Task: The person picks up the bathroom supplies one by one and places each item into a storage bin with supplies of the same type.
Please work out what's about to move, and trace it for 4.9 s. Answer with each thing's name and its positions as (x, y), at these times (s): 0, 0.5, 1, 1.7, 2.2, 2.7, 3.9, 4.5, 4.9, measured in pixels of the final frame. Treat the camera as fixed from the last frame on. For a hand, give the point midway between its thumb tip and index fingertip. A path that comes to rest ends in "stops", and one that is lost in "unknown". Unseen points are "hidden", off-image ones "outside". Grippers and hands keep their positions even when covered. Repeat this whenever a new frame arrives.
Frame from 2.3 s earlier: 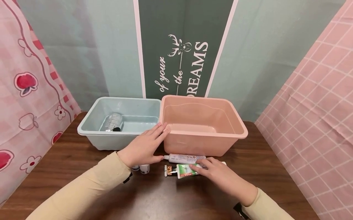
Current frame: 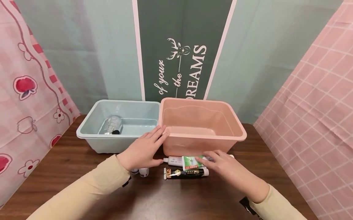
green and white toothpaste tube: (205, 161) (206, 159) (208, 156) (209, 149) (210, 145) (211, 141) (212, 134) (212, 132) (211, 129)
right hand: (209, 165) (210, 164) (212, 159) (212, 153) (216, 148) (219, 144) (219, 137) (217, 135) (216, 131)

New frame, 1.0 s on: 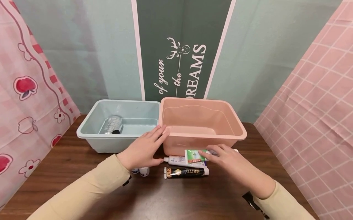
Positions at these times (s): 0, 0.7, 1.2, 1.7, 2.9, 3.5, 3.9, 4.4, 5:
green and white toothpaste tube: (208, 155) (209, 148) (210, 144) (211, 140) (212, 133) (212, 131) (211, 128) (211, 128) (211, 124)
right hand: (212, 159) (212, 152) (216, 147) (218, 143) (219, 136) (217, 134) (216, 130) (215, 129) (216, 127)

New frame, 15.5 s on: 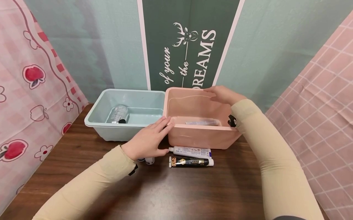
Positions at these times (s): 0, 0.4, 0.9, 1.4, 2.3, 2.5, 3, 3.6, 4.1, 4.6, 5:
right hand: (211, 95) (212, 94) (213, 97) (213, 100) (217, 110) (218, 113) (220, 115) (222, 118) (220, 123) (220, 131) (220, 135)

